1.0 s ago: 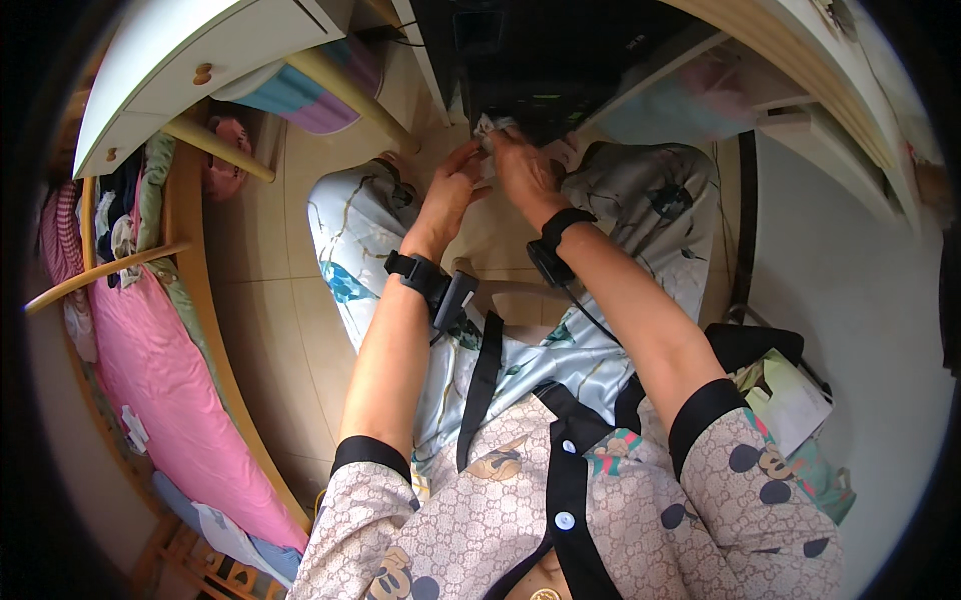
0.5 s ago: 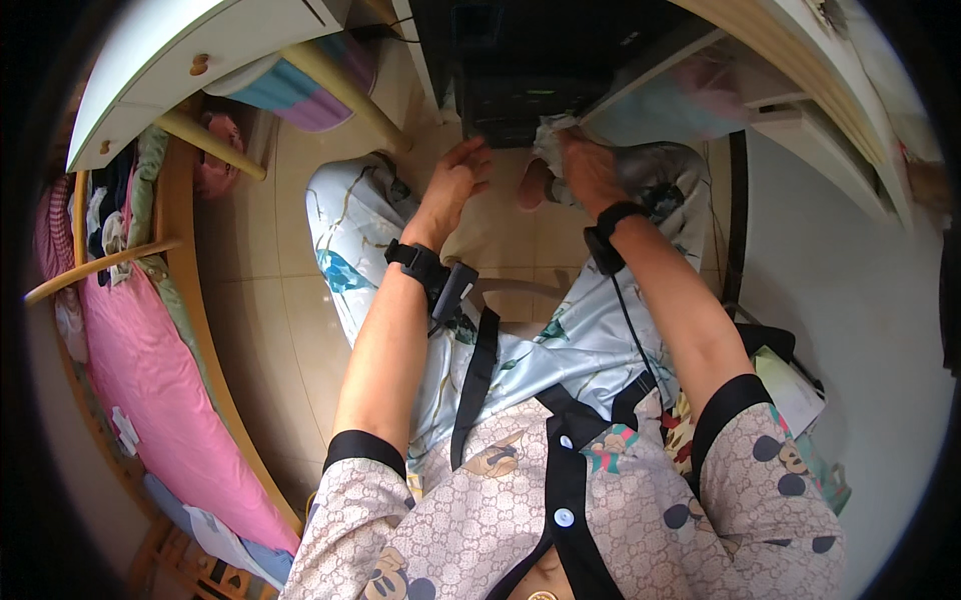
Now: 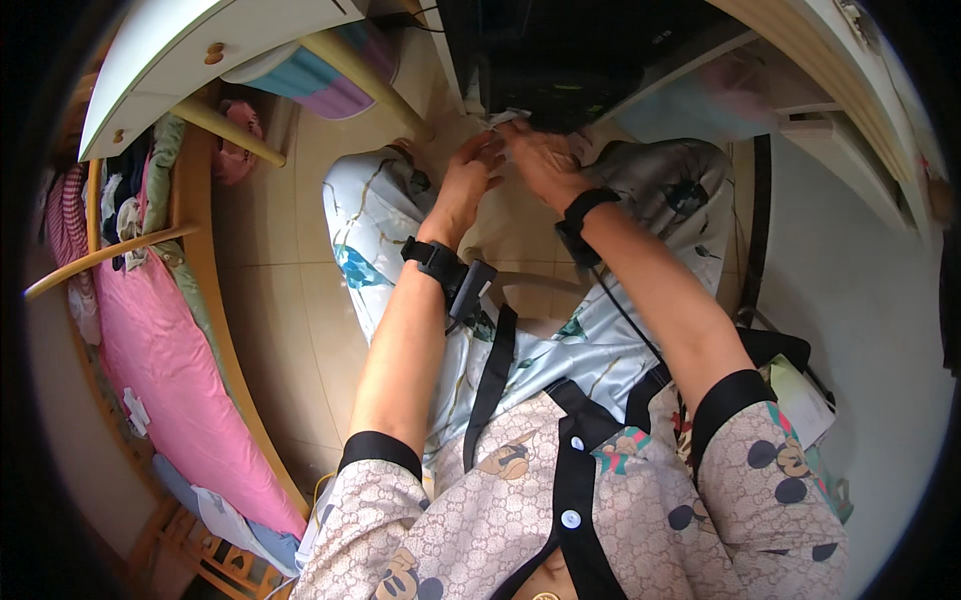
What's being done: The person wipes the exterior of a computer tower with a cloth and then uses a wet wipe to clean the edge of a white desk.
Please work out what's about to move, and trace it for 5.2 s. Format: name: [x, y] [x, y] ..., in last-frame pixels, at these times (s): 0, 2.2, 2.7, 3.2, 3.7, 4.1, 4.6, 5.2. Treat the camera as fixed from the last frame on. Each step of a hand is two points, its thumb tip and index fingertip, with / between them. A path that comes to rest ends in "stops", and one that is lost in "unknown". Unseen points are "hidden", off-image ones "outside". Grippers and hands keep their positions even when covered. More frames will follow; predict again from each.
crumpled white cleaning wipe: [506, 120] [502, 146] [500, 155] [505, 143] [495, 149] [498, 150] [515, 146] [491, 147]
left hand: [495, 147]/[496, 133] [464, 151]/[463, 144] [471, 152]/[462, 144] [495, 158]/[483, 149] [462, 145]/[463, 144] [473, 154]/[477, 156] [506, 160]/[494, 165] [473, 150]/[475, 152]
right hand: [525, 162]/[512, 135] [633, 175]/[633, 166] [635, 184]/[634, 175] [639, 182]/[637, 176] [626, 188]/[623, 181] [633, 187]/[631, 183] [635, 180]/[632, 175] [643, 181]/[642, 176]

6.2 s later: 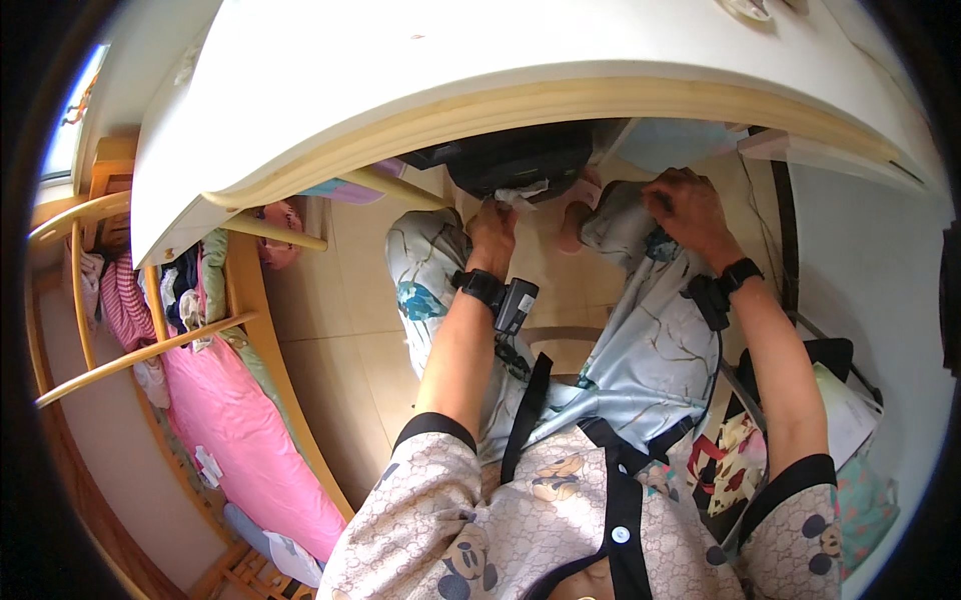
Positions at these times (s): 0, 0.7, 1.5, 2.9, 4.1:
crumpled white cleaning wipe: [518, 195] [493, 191] [598, 179] [559, 185] [495, 202]
left hand: [496, 196]/[501, 199] [489, 197]/[494, 193] [588, 208]/[579, 207] [549, 192]/[546, 182] [506, 211]/[505, 207]

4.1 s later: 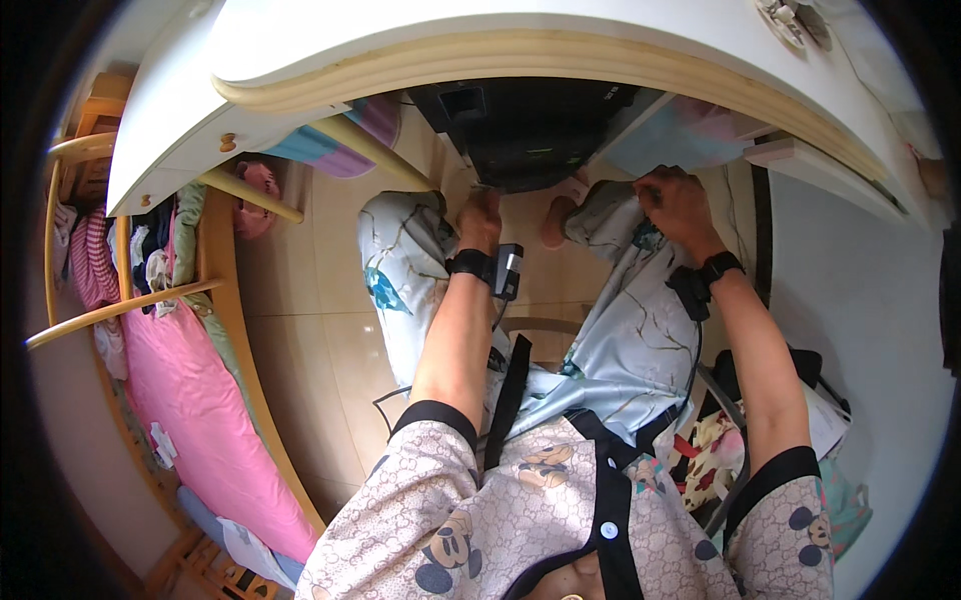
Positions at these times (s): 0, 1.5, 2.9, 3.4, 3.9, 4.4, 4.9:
crumpled white cleaning wipe: [485, 189] [575, 186] [502, 182] [501, 181] [474, 160] [477, 133] [511, 233]
left hand: [496, 198]/[494, 195] [554, 192]/[549, 195] [499, 176]/[494, 169] [494, 182]/[489, 178] [485, 159]/[485, 155] [492, 151]/[494, 141] [486, 217]/[492, 199]
right hand: [647, 190]/[641, 189] [639, 186]/[639, 186] [647, 186]/[644, 185] [647, 181]/[644, 177] [644, 178]/[644, 176] [642, 173]/[639, 172] [540, 268]/[527, 217]

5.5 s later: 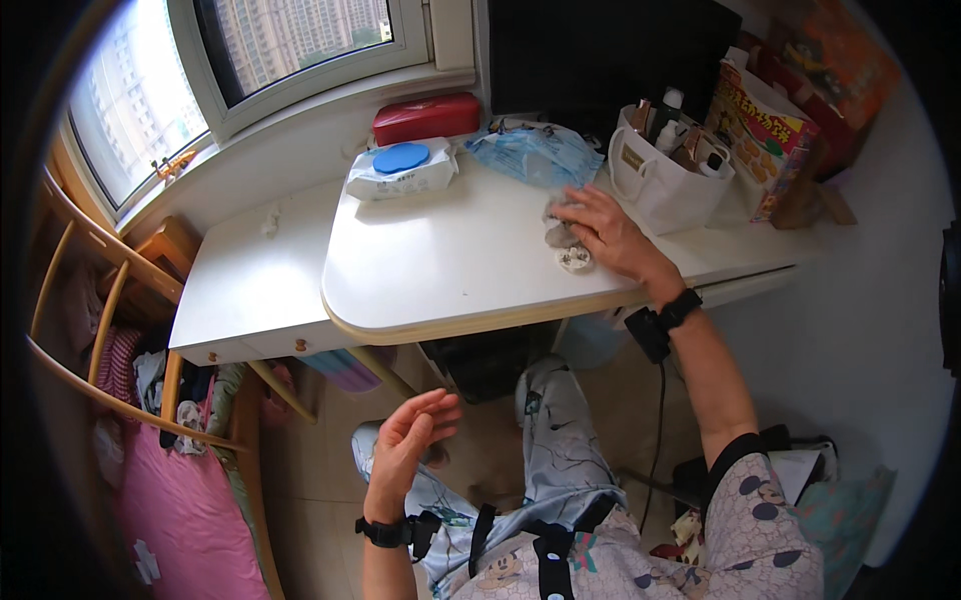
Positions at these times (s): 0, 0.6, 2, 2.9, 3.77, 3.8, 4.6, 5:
crumpled white cleaning wipe: [559, 229] [578, 232] hidden hidden hidden hidden hidden hidden
white wet wipe pack with blue lid: [401, 168] [401, 168] [391, 313] [360, 492] [317, 495] [313, 494] [302, 593] outside
left hand: [426, 414]/[439, 391] [390, 433]/[405, 412] [327, 416]/[355, 355] [328, 535]/[313, 507] [294, 499]/[309, 495] [291, 498]/[307, 494] outside outside
right hand: [579, 230]/[565, 210] [589, 203]/[583, 180] [455, 302]/[466, 297] [372, 441]/[366, 443] [328, 480]/[336, 462] [325, 480]/[334, 462] [292, 585]/[317, 560] outside/[326, 582]

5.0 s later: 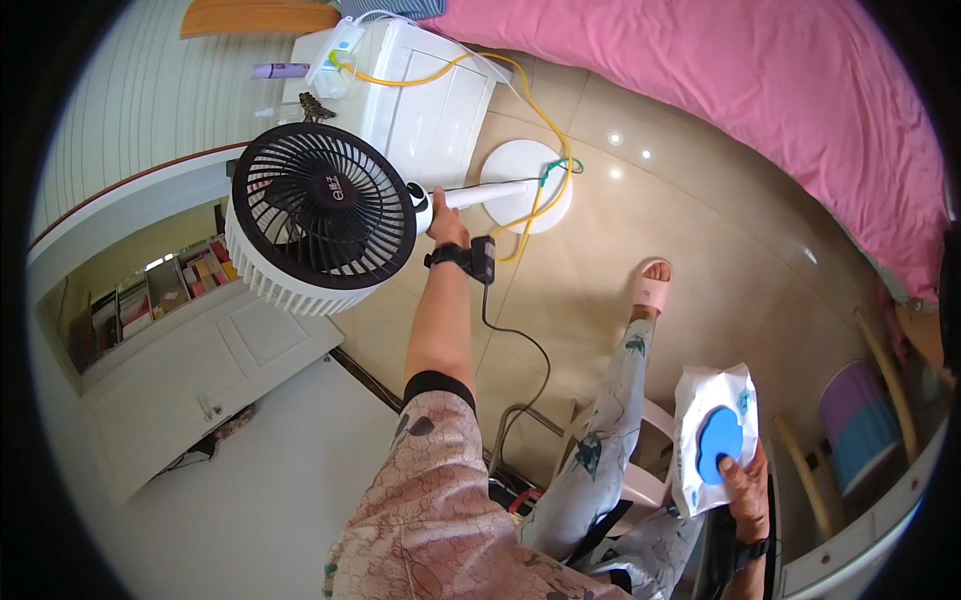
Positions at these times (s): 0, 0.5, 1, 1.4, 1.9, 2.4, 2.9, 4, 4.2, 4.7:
white wet wipe pack with blue lid: [715, 439] [724, 444] [733, 463] [795, 432] [796, 207] outside outside outside [633, 56] [836, 524]
white pedestal fan with black grille: [393, 210] [416, 275] [405, 274] stops
left hand: [437, 187]/[432, 192] [467, 236]/[457, 230] [596, 244]/[602, 244] [546, 57]/[541, 57] [366, 76]/[349, 69] [368, 90]/[371, 81] [374, 96]/[377, 88] outside outside [601, 285]/[591, 297]
right hand: [728, 462]/[734, 420] [732, 471]/[743, 421] [741, 508]/[763, 432] [820, 493]/[827, 385] [855, 218]/[819, 214] outside/[650, 17] outside outside outside/[708, 42] [836, 581]/[863, 473]

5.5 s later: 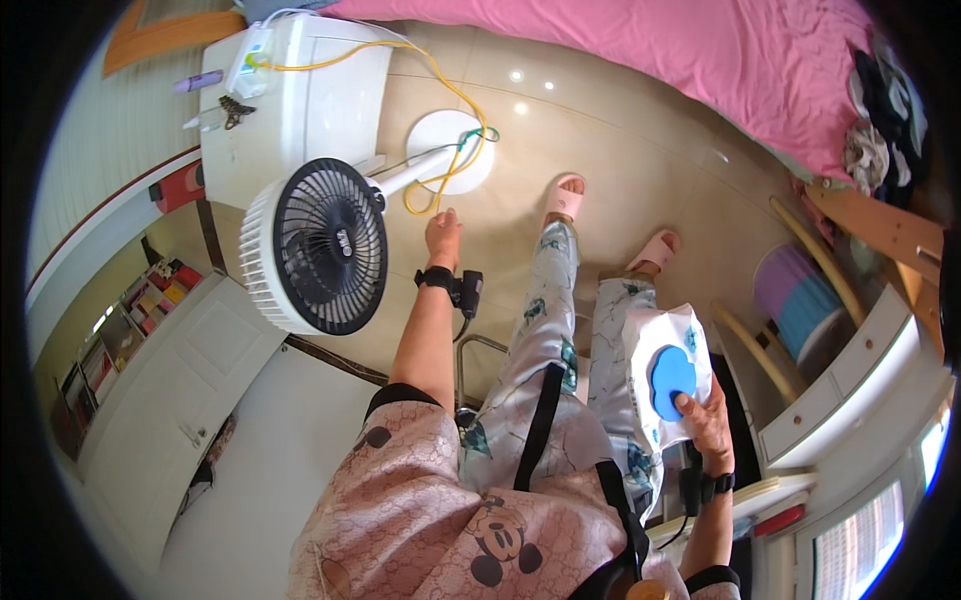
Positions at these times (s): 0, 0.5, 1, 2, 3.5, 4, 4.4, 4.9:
white wet wipe pack with blue lid: [668, 378] [659, 367] [700, 373] [698, 383] [697, 373] [699, 373] [696, 382] [688, 389]
white pedestal fan with black grille: [354, 214] [354, 214] [354, 214] [353, 198] [403, 258] stops
left hand: [455, 209]/[452, 218] [503, 220]/[493, 219] [592, 279]/[587, 232] [407, 154]/[387, 153] [442, 197]/[436, 189] [625, 253]/[623, 231] [710, 377]/[713, 366] [696, 385]/[701, 369]
right hand: [679, 398]/[684, 358] [668, 383]/[674, 354] [706, 386]/[710, 369] [696, 401]/[709, 384] [699, 394]/[712, 374] [698, 398]/[711, 376] [692, 401]/[708, 381] [672, 396]/[705, 400]

